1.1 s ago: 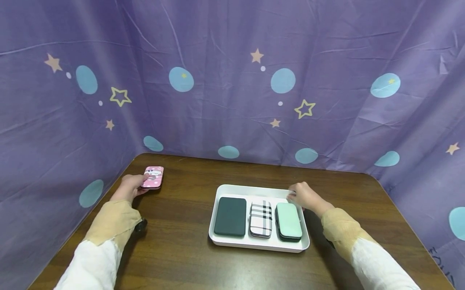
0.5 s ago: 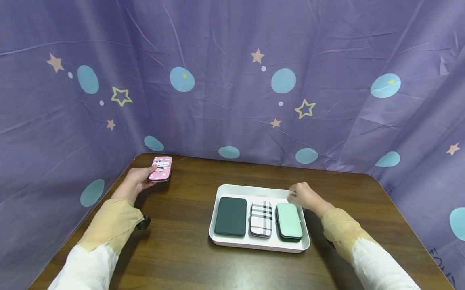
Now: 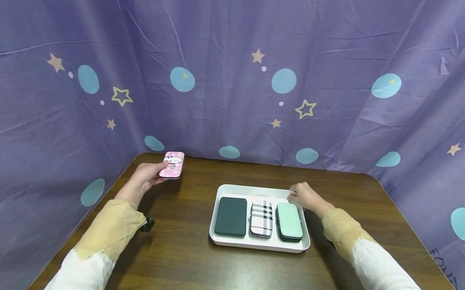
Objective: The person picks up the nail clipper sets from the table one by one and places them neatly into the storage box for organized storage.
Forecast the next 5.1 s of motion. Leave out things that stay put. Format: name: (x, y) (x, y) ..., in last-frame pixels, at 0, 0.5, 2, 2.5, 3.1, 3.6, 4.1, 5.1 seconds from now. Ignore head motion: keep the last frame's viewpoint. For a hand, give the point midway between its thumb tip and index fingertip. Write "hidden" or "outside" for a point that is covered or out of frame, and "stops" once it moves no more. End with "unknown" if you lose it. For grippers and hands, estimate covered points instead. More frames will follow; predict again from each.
pink cartoon nail clipper case: (172, 165) (184, 166) (219, 186) (226, 192) (231, 202) (234, 208) (235, 211) (234, 213)
left hand: (163, 165) (174, 167) (208, 186) (215, 192) (220, 201) (223, 207) (225, 209) (223, 214)

